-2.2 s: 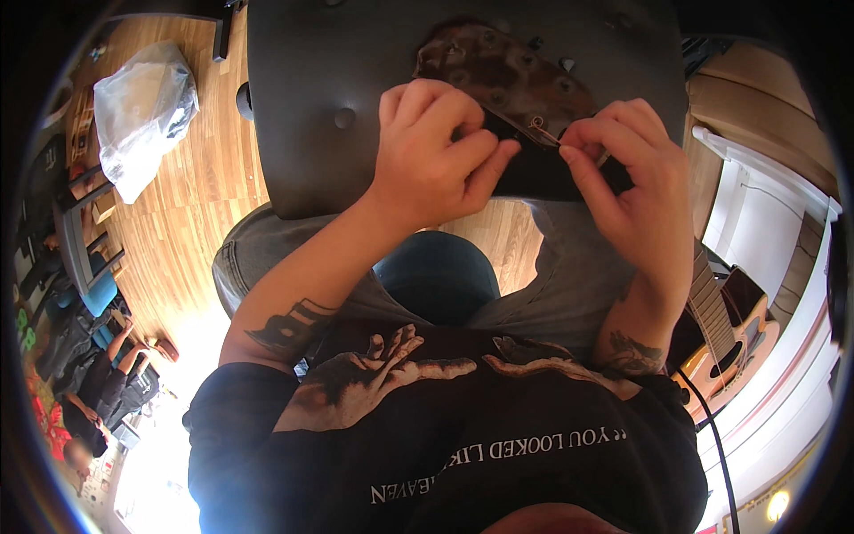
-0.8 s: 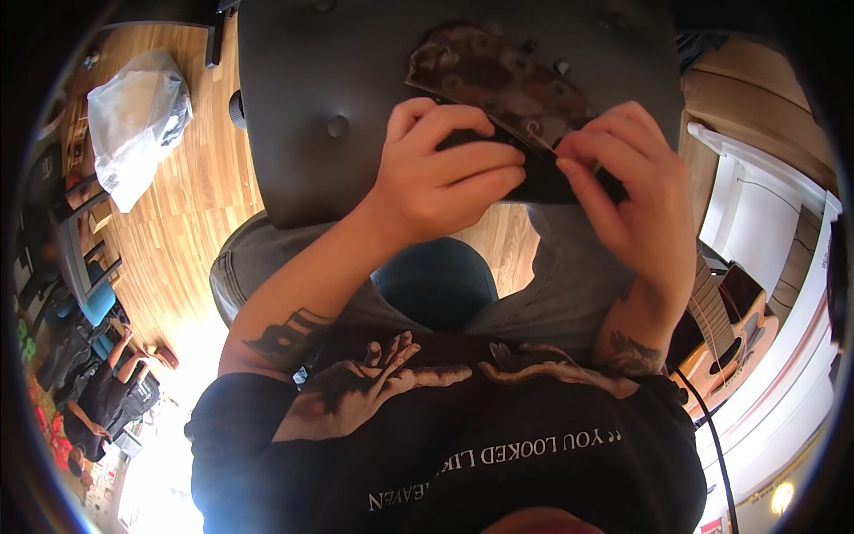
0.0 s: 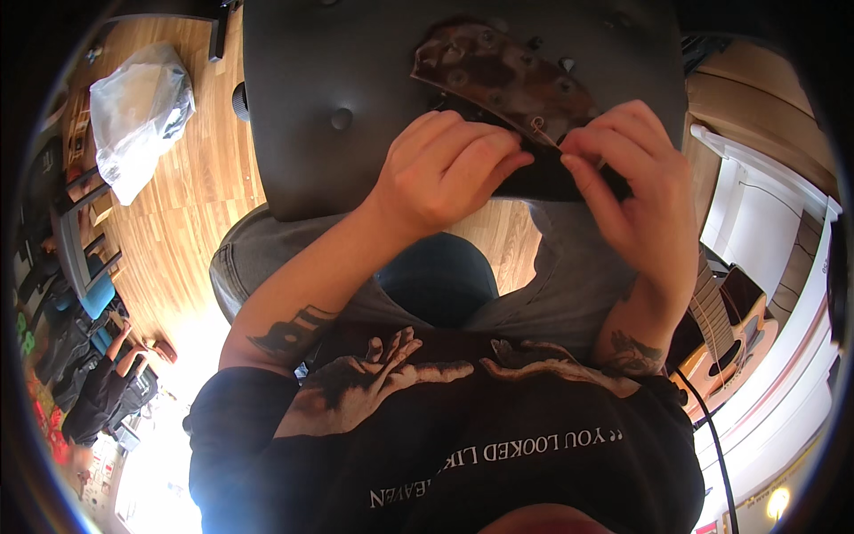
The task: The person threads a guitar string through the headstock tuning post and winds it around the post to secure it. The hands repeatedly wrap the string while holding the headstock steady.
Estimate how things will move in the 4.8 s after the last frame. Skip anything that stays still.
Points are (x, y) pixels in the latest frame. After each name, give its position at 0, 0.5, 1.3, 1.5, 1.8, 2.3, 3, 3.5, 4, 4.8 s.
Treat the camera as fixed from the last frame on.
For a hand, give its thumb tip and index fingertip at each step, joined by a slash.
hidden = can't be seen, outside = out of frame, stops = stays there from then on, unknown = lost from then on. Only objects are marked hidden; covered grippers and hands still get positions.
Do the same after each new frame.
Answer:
left hand: (519, 151)/(510, 142) (502, 138)/(513, 137) (500, 144)/(509, 143) (508, 156)/(509, 154) (509, 146)/(492, 154) (505, 144)/(505, 138) (514, 145)/(502, 154) (520, 153)/(503, 145) (491, 132)/(502, 137) (504, 157)/(493, 156)

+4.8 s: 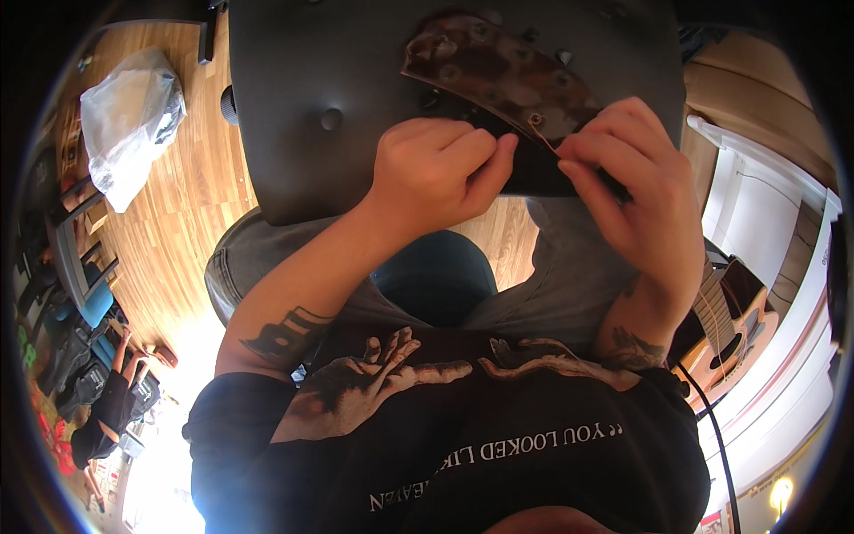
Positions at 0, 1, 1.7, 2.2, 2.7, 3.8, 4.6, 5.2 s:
left hand: (500, 153)/(488, 152) (503, 141)/(493, 142) (511, 136)/(496, 133) (511, 146)/(490, 148) (500, 142)/(496, 140) (502, 148)/(494, 143) (511, 148)/(507, 150) (500, 147)/(490, 151)

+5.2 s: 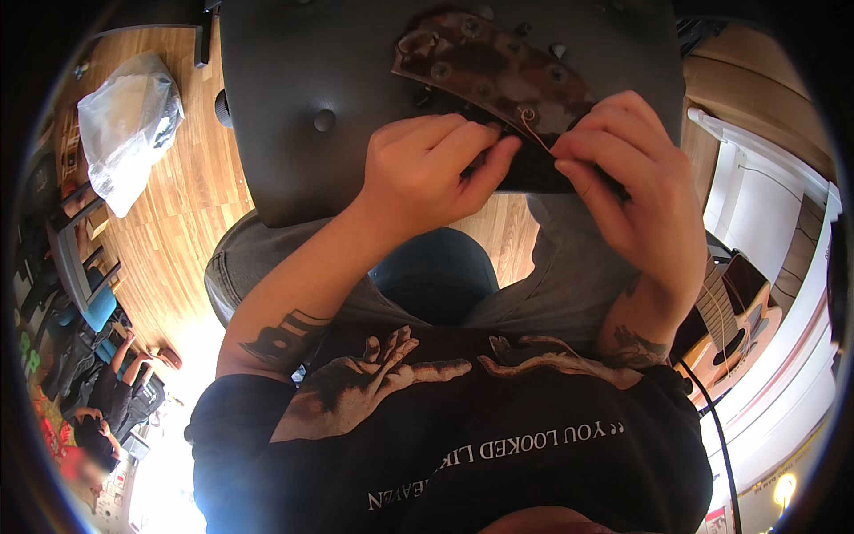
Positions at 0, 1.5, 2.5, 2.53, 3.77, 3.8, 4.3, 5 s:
left hand: (495, 144)/(485, 148) (514, 139)/(527, 119) (504, 143)/(503, 126) (504, 147)/(503, 130) (498, 143)/(487, 139) (492, 144)/(483, 139) (498, 141)/(501, 136) (503, 140)/(492, 144)
right hand: (566, 166)/(567, 146) (550, 139)/(577, 165) (552, 147)/(591, 192) (553, 151)/(590, 194) (567, 169)/(600, 207) stops

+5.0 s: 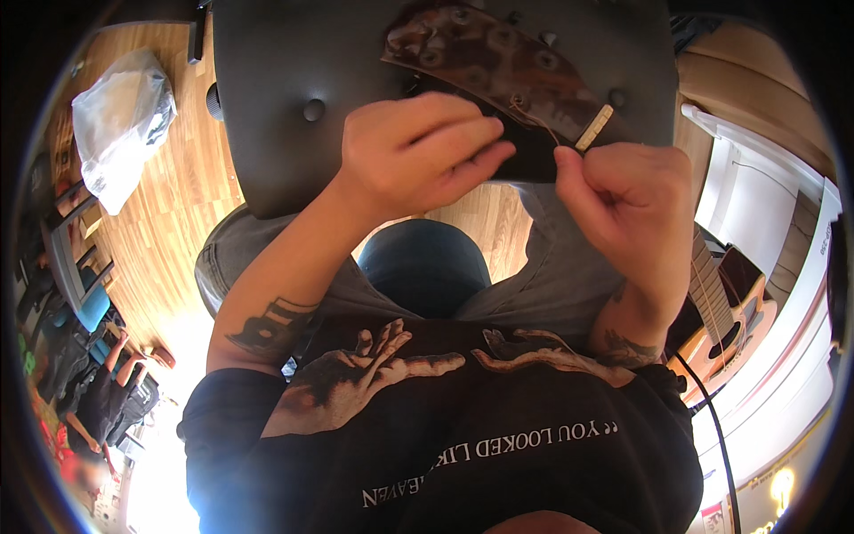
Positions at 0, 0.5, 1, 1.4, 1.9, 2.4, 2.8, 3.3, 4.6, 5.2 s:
left hand: (494, 129)/(483, 132) (490, 121)/(485, 118) (484, 125)/(484, 125) (480, 120)/(454, 137) (478, 115)/(480, 117) (482, 126)/(466, 142) (483, 111)/(459, 126) (474, 116)/(457, 134) (486, 116)/(483, 120) (476, 114)/(452, 135)

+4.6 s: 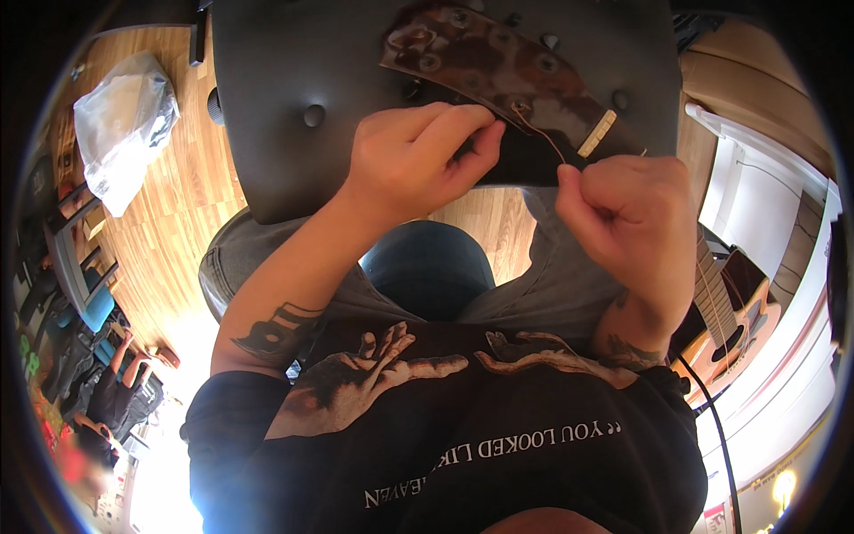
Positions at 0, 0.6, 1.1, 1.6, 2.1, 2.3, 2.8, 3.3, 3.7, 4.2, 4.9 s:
left hand: (488, 121)/(485, 125) (478, 118)/(454, 140) (487, 124)/(487, 130) (488, 120)/(466, 133) (496, 128)/(483, 134) (496, 134)/(472, 144) (487, 127)/(490, 122) (490, 130)/(479, 136) (490, 130)/(477, 135) (483, 120)/(488, 118) (494, 133)/(480, 139)

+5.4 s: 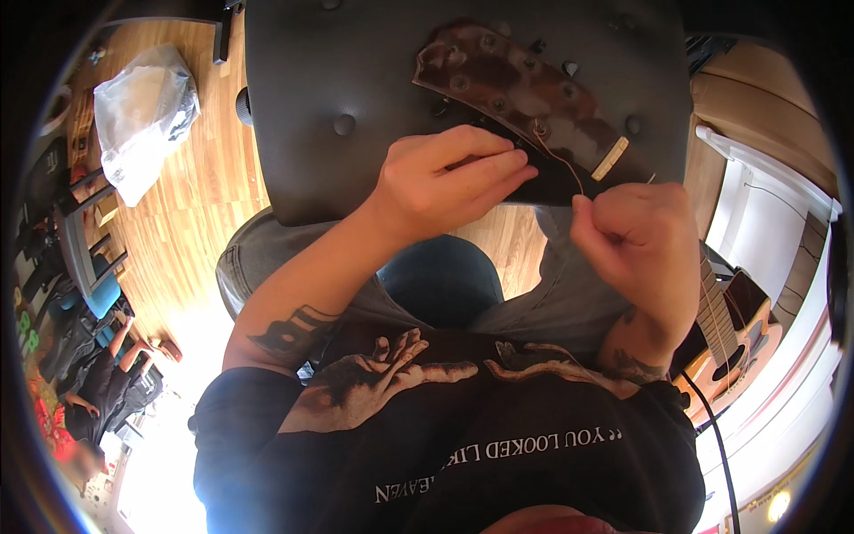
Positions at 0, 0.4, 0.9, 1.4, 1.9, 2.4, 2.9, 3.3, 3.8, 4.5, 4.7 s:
black tuning peg knob: (509, 138) (503, 128) (515, 143) (519, 148) (513, 147) (514, 149) (515, 152) (511, 149) (514, 151) (519, 153) hidden
left hand: (523, 163)/(517, 151) (500, 137)/(498, 138) (505, 149)/(507, 149) (524, 162)/(505, 163) (517, 149)/(498, 154) (524, 162)/(518, 156) (507, 149)/(502, 155) (513, 148)/(479, 169) (515, 148)/(502, 145) (516, 152)/(506, 146) (510, 148)/(508, 143)
right hand: (580, 210)/(605, 234) (580, 208)/(607, 234) (579, 209)/(606, 234) (579, 209)/(606, 235) (581, 212)/(606, 237) (582, 213)/(609, 239) (581, 213)/(608, 238) (584, 218)/(613, 243) (584, 227)/(614, 249) (583, 214)/(616, 243) (584, 217)/(620, 245)

